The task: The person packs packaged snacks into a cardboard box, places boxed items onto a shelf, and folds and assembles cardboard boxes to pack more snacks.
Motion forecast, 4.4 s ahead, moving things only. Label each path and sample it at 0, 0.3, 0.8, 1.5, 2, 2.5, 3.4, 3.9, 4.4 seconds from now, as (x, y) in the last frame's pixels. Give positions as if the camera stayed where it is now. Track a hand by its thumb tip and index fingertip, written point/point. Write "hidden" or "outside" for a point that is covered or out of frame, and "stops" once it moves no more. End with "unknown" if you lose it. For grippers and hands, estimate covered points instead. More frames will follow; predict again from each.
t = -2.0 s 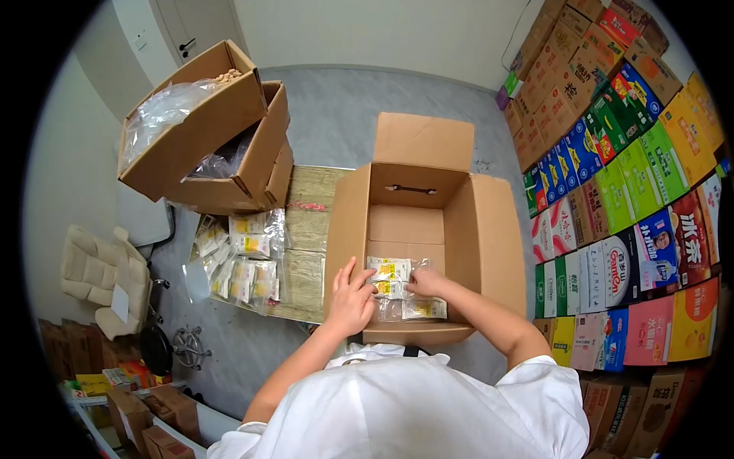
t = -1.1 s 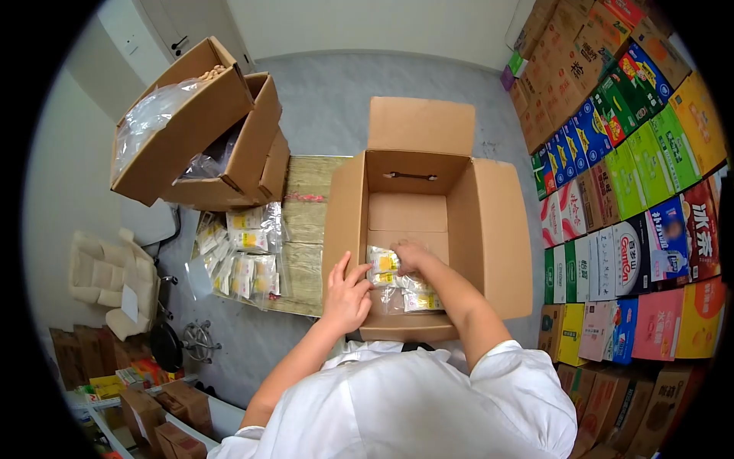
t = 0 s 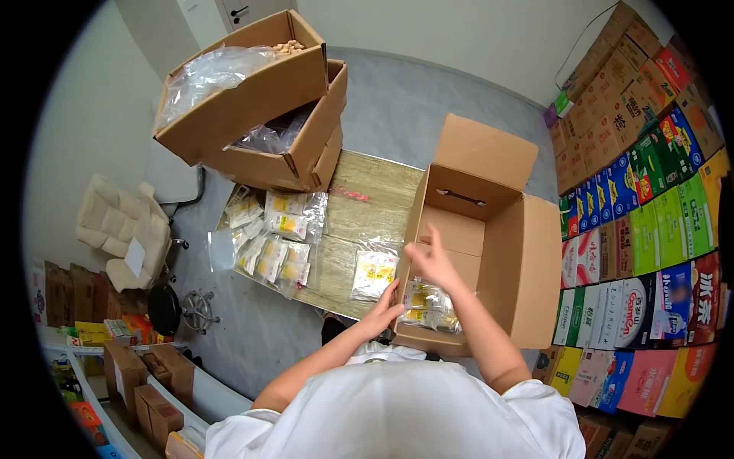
large open cardboard box: (461, 258) (463, 250) (467, 251) (459, 250) (453, 251) (476, 263) (473, 256) (460, 270) (438, 255)
clear bag of yellow-white snack packets: (374, 272) (374, 272) (370, 265) (395, 229) (466, 221) (470, 276) (439, 261) stops
clear bag of yellow-white snack packets: (242, 210) (242, 210) (242, 210) (242, 210) (242, 210) (242, 210) (242, 210) (242, 210) (271, 201)
left hand: (403, 304)/(400, 281) (368, 285)/(346, 275) (370, 280)/(360, 273) (377, 257)/(364, 227) (429, 300)/(424, 262) (429, 306)/(449, 285) (417, 290)/(433, 258) (295, 253)/(281, 239) (264, 216)/(260, 225)
right hand: (408, 250)/(428, 224) (400, 273)/(423, 235) (400, 276)/(422, 238) (401, 266)/(401, 244) (468, 242)/(474, 222) (479, 273)/(476, 269) (423, 242)/(439, 219) (409, 260)/(432, 223) (370, 251)/(394, 217)

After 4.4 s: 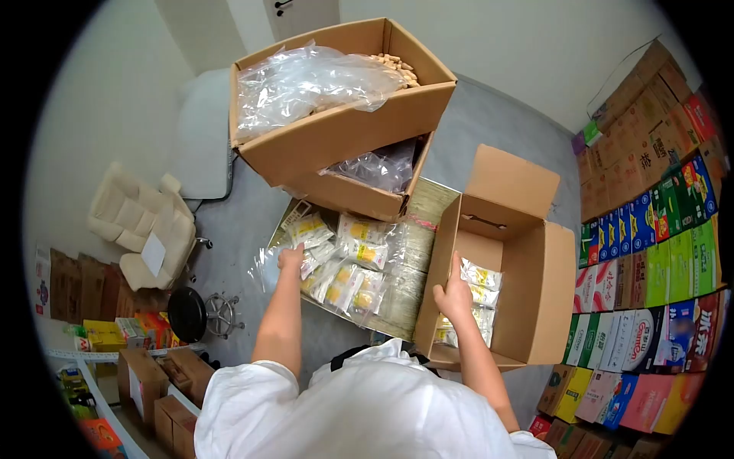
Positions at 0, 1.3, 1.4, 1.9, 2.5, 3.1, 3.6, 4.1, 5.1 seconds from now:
clear bag of yellow-white snack packets: (309, 231) (525, 264) (493, 274) (457, 275) (453, 281) stops
clear bag of yellow-white snack packets: (318, 255) (318, 255) (318, 255) (318, 255) (318, 255) (313, 253) (343, 259) (497, 279) (499, 253)
left hand: (299, 245)/(295, 253) (461, 326)/(461, 312) (460, 326)/(461, 314) (458, 325)/(460, 316) (438, 306)/(427, 284) (308, 270)/(307, 272) (293, 284)/(294, 267) (471, 311)/(469, 290) (462, 321)/(461, 310)
right hand: (440, 289)/(460, 254) (515, 267)/(523, 252) (489, 276)/(486, 255) (444, 285)/(450, 264) (449, 286)/(455, 270) (457, 289)/(457, 285) (473, 281)/(467, 279) (492, 271)/(477, 260) (478, 259)/(487, 255)

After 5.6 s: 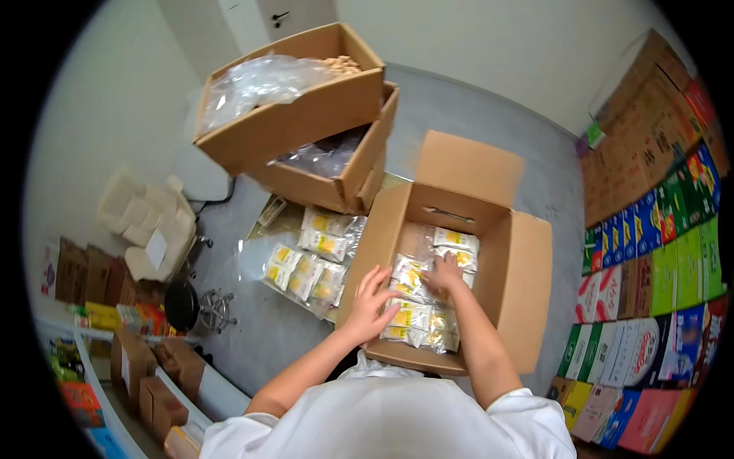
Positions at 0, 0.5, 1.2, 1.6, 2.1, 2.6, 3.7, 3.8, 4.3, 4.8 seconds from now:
clear bag of yellow-white snack packets: (292, 271) (292, 271) (269, 237) (412, 288) (435, 240) (423, 241) stops
clear bag of yellow-white snack packets: hidden hidden (305, 277) (305, 277) (305, 277) (305, 277) (304, 276) (303, 277) (250, 256) (401, 308)
left hand: (394, 306)/(393, 295) (289, 288)/(292, 296) (243, 264)/(249, 261) (386, 322)/(376, 325) (400, 319)/(399, 316) (400, 321)/(401, 315) (311, 291)/(312, 296) (305, 290)/(308, 294) (231, 270)/(237, 265) (375, 297)/(387, 294)
right hand: (423, 273)/(440, 255) (414, 269)/(417, 258) (426, 259)/(422, 253) (425, 273)/(419, 259) (447, 244)/(443, 225) (413, 251)/(425, 233) (419, 288)/(415, 283) (419, 291)/(415, 286) (428, 288)/(419, 286) (429, 288)/(413, 281)

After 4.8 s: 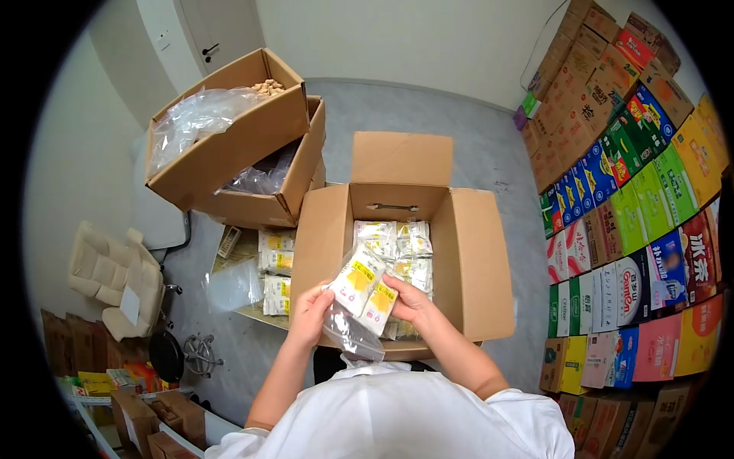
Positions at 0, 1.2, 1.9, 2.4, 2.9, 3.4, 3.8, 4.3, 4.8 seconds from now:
clear bag of yellow-white snack packets: (361, 298) (376, 314) (371, 318) stops
clear bag of yellow-white snack packets: (278, 295) (278, 295) (279, 294) (281, 296) (280, 295) (253, 307) (319, 291) (394, 313) (406, 318)
left hand: (332, 292)/(343, 287) (362, 316)/(362, 315) (283, 299)/(282, 298) (290, 302)/(295, 301) (289, 305)/(295, 305) (244, 321)/(250, 324) (285, 290)/(289, 291) (364, 289)/(362, 284) (366, 308)/(364, 305)
right hand: (384, 275)/(368, 273) (372, 315)/(358, 305) (367, 313)/(367, 298) (373, 299)/(373, 291) (369, 303)/(370, 298) (370, 298)/(370, 294) (369, 268)/(368, 248) (408, 311)/(398, 295) (412, 322)/(416, 312)

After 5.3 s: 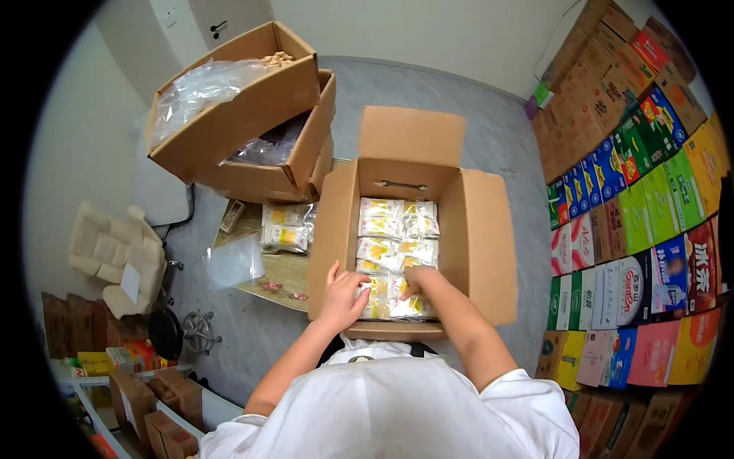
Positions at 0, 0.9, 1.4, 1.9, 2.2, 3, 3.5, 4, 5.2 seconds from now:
clear bag of yellow-white snack packets: (287, 227) (283, 229) (277, 233) (270, 248) (345, 239) (380, 251) (377, 251) stops
clear bag of yellow-white snack packets: hidden hidden hidden hidden (284, 226) (284, 226) (284, 226) (284, 226) (230, 242)
left hand: (367, 292)/(367, 287) (279, 228)/(256, 223) (274, 233)/(272, 231) (244, 257)/(238, 242) (330, 240)/(319, 223) (365, 277)/(360, 256) (363, 276)/(359, 257) (291, 252)/(291, 255) (203, 271)/(206, 257)
right hand: (406, 302)/(413, 282) (409, 307)/(407, 279) (411, 306)/(407, 279) (388, 264)/(393, 251) (399, 217)/(405, 199) (378, 257)/(371, 237) unknown

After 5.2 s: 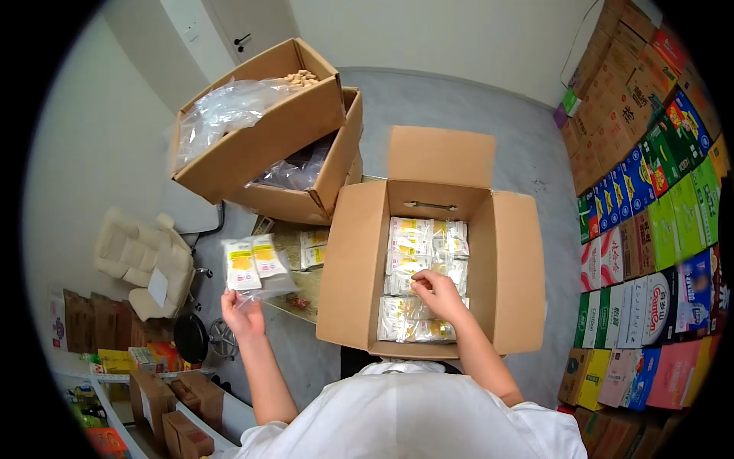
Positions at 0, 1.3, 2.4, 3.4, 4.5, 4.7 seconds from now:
clear bag of yellow-white snack packets: (256, 267) (426, 274) (444, 273) (453, 278) (453, 278) hidden
clear bag of yellow-white snack packets: (313, 248) (313, 248) (313, 248) (315, 246) (409, 263) (437, 253)
left hand: (230, 291)/(233, 278) (394, 303)/(392, 287) (395, 302)/(391, 292) (318, 258)/(294, 257) (394, 285)/(374, 256) (404, 311)/(393, 275)
right hand: (413, 286)/(416, 279) (447, 272)/(438, 256) (423, 285)/(438, 253) (405, 305)/(414, 284) (408, 285)/(402, 278) (439, 258)/(434, 254)

